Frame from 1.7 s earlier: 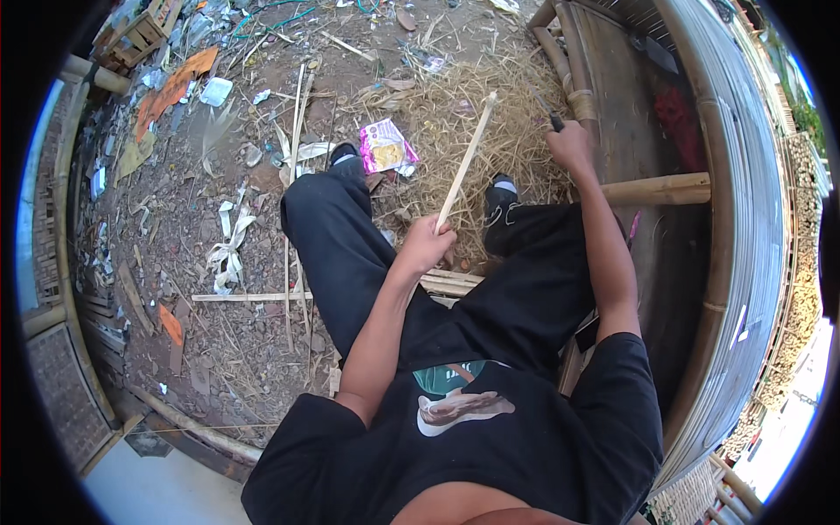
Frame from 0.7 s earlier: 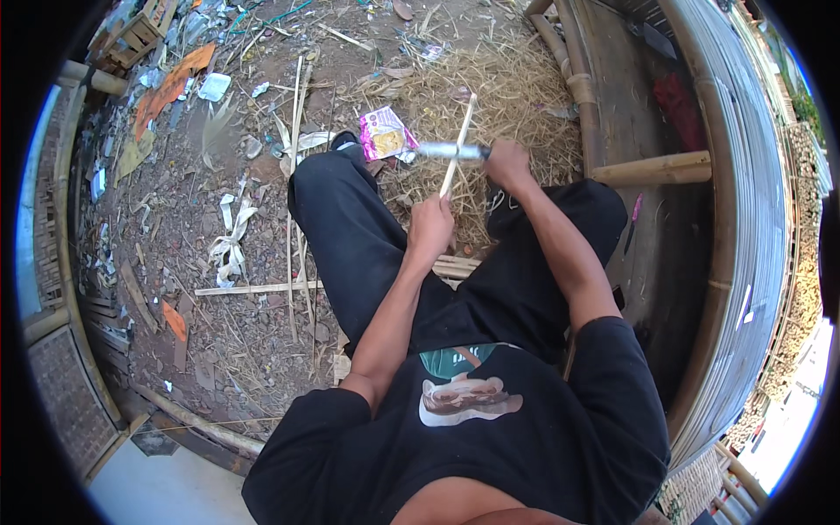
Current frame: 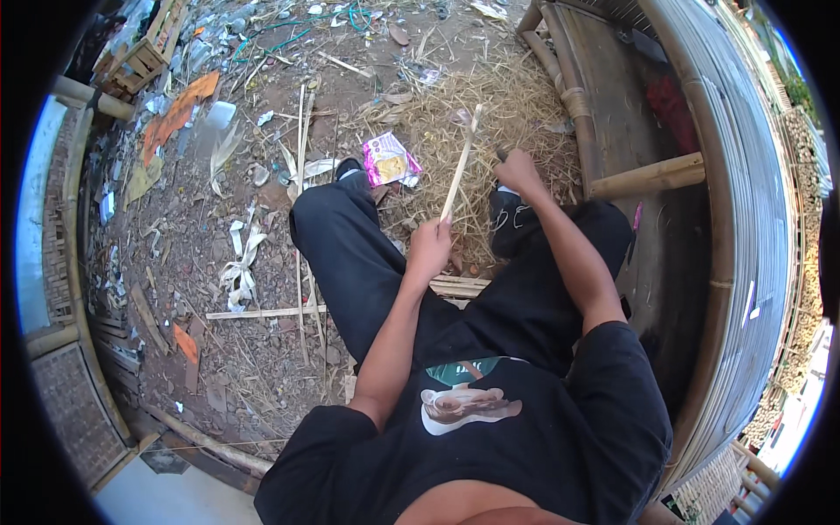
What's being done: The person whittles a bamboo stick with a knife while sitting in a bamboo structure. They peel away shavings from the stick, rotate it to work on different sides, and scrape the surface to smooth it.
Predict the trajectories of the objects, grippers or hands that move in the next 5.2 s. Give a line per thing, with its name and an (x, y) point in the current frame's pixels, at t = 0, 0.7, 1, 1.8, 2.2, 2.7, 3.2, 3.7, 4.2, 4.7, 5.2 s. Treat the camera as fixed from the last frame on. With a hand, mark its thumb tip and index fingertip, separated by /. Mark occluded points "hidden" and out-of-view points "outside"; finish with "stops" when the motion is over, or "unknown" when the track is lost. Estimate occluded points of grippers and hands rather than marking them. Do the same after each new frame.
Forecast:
black-handled knife: (501, 155) (485, 120) (447, 179) (493, 124) (449, 179) (488, 117) (473, 151) (442, 193) (458, 161) (525, 147) (501, 125)
right hand: (501, 163)/(507, 163) (504, 138)/(513, 137) (482, 184)/(488, 181) (511, 146)/(527, 144) (482, 193)/(496, 188) (501, 141)/(510, 158) (514, 147)/(529, 142) (483, 190)/(502, 183) (498, 163)/(513, 158) (529, 147)/(535, 160) (479, 158)/(482, 167)

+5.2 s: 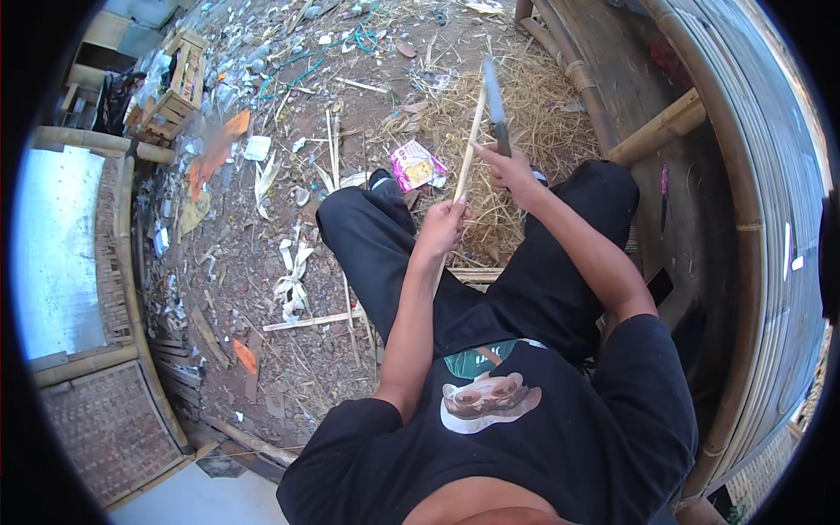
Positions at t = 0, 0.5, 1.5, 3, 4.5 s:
pale bamboo stick: (465, 173) (461, 220) (444, 177) (470, 148) (483, 154)
black-handled knife: (496, 112) (526, 78) (451, 157) (459, 186) (519, 122)
left hand: (462, 192)/(466, 213) (454, 240)/(461, 252) (439, 205)/(445, 208) (467, 192)/(466, 199) (476, 204)/(474, 223)
right hand: (482, 146)/(487, 154) (499, 103)/(505, 119) (481, 179)/(484, 173) (491, 194)/(497, 191) (550, 117)/(552, 116)

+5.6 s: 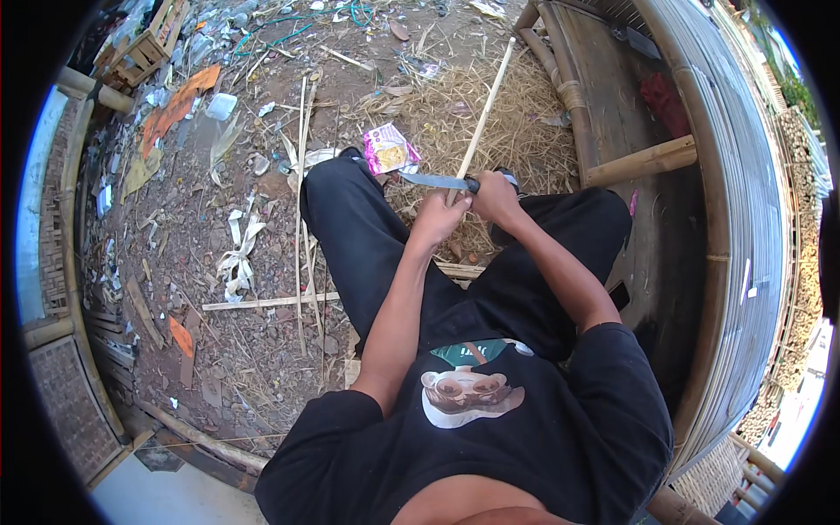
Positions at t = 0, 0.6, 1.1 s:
left hand: (469, 193)/(466, 195) (465, 202)/(456, 201) (453, 199)/(448, 194)
right hand: (466, 192)/(479, 190) (464, 200)/(474, 199) (460, 177)/(467, 176)

